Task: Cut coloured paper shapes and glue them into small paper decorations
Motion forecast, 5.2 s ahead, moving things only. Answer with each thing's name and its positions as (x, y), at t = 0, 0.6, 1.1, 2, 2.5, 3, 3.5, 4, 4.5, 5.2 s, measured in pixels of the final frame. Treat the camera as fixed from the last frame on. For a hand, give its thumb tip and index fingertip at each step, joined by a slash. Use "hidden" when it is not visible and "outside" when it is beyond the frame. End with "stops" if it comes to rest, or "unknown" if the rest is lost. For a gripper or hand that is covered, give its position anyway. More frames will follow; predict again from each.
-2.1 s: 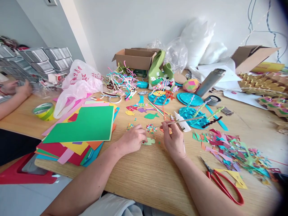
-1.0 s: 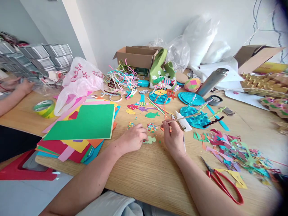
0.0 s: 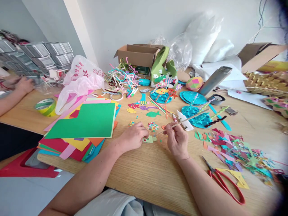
thin wooden stick: (181, 122) (172, 123) (172, 123) (172, 124) (173, 123) (173, 124) (171, 124) stops
right hand: (167, 125)/(165, 131) (158, 130)/(158, 136) (158, 130)/(159, 137) (159, 130)/(160, 136) (160, 129)/(160, 135) (159, 130)/(160, 137) stops

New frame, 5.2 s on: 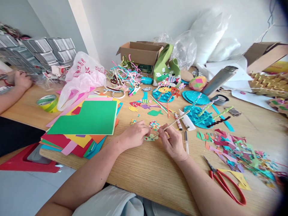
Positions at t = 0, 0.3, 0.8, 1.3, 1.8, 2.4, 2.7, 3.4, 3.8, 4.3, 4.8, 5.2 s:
thin wooden stick: (173, 124) (173, 124) (172, 123) (172, 122) (173, 120) (185, 120) (187, 121) (188, 127) (161, 144) (154, 144) (168, 142) (188, 121)
left hand: (142, 133)/(147, 138) (142, 133)/(147, 139) (143, 134)/(148, 139) (145, 136)/(152, 141) (145, 136)/(151, 141) (144, 136)/(151, 141) (144, 135)/(151, 140) (145, 137)/(152, 142) (145, 137)/(153, 142) (144, 135)/(151, 141) (141, 132)/(146, 137) (142, 132)/(145, 137)
right hand: (160, 129)/(160, 136) (160, 129)/(160, 136) (159, 129)/(160, 135) (160, 128)/(160, 135) (161, 125)/(161, 132) (170, 124)/(167, 129) (175, 123)/(170, 129) (169, 125)/(164, 127) (160, 135)/(155, 138) (157, 137)/(155, 142) (160, 134)/(156, 137) (170, 122)/(166, 124)

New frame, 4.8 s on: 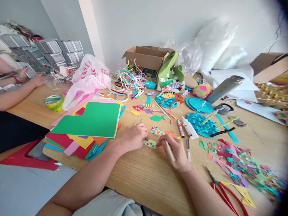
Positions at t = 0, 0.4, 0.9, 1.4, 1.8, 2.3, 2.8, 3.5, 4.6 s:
thin wooden stick: (170, 150) (191, 129) (183, 128) (183, 133) (178, 133) (177, 132) (177, 133) (186, 131) (190, 150)
left hand: (143, 137)/(148, 142) (144, 137)/(147, 143) (145, 137)/(146, 143) (144, 136)/(147, 142) (143, 136)/(146, 143) (143, 136)/(145, 143) (144, 137)/(146, 143) (145, 139)/(147, 145) (146, 143)/(144, 140)
right hand: (163, 141)/(159, 144) (173, 129)/(169, 131) (168, 129)/(166, 133) (168, 135)/(164, 139) (164, 136)/(160, 141) (163, 136)/(160, 141) (163, 135)/(161, 141) (171, 132)/(165, 136) (172, 132)/(167, 130)

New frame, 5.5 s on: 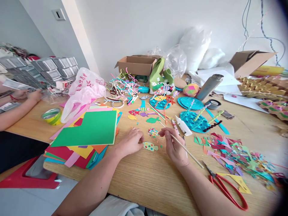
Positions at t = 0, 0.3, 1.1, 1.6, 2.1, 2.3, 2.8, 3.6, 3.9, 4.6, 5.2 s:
thin wooden stick: (181, 144) (181, 144) (180, 148) (164, 146) (156, 144) (157, 143) (165, 140) (169, 140) (166, 142) stops
pale green dotted paper fish: (150, 146) (150, 146) (149, 143) (149, 144) (148, 144) (148, 144) (162, 138) (152, 134) stops
left hand: (141, 144)/(142, 144) (140, 142)/(143, 144) (146, 148)/(142, 146) (146, 147)/(143, 144) (146, 148)/(142, 144) (146, 148)/(142, 144) (141, 123)/(139, 121) (146, 131)/(146, 133) (147, 131)/(147, 130) (147, 132)/(146, 123) (149, 132)/(147, 123)
right hand: (166, 132)/(161, 131) (166, 132)/(161, 131) (165, 133)/(161, 133) (158, 135)/(153, 135) (155, 138)/(153, 139) (156, 140)/(153, 137) (160, 137)/(158, 136) (161, 132)/(163, 132) (158, 133)/(161, 135) stops

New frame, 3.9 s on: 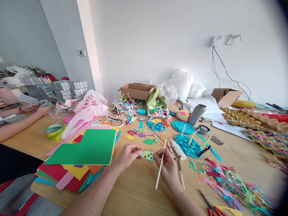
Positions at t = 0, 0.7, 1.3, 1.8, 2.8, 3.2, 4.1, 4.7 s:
thin wooden stick: (161, 164) (163, 164) (161, 164) (162, 162) (170, 177) (185, 173) (173, 149) (168, 149)
pale green dotted paper fish: (148, 155) (148, 156) (149, 155) (147, 153) (147, 155) (148, 159) (150, 176) (148, 176)
left hand: (144, 151)/(144, 151) (144, 153)/(143, 143) (145, 153)/(144, 144) (144, 152)/(143, 143) (144, 155)/(145, 149) (142, 158)/(147, 155) (144, 169)/(145, 170) (142, 164)/(143, 167)
right hand: (154, 154)/(157, 157) (154, 154)/(157, 156) (153, 155)/(157, 156) (156, 158)/(157, 154) (162, 161)/(156, 152) (167, 159)/(156, 163) (162, 150)/(159, 157) (158, 150)/(157, 156)

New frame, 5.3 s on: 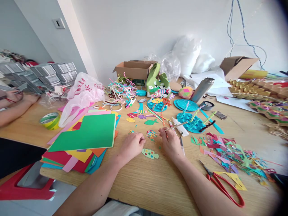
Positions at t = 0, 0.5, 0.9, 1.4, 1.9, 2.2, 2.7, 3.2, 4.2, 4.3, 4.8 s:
thin wooden stick: (171, 127) (167, 134) (162, 137) stops
left hand: (143, 140)/(144, 143) (143, 146)/(146, 146) (142, 147)/(147, 148) stops
right hand: (161, 129)/(159, 134) (156, 138)/(157, 149) (151, 142)/(157, 151) stops

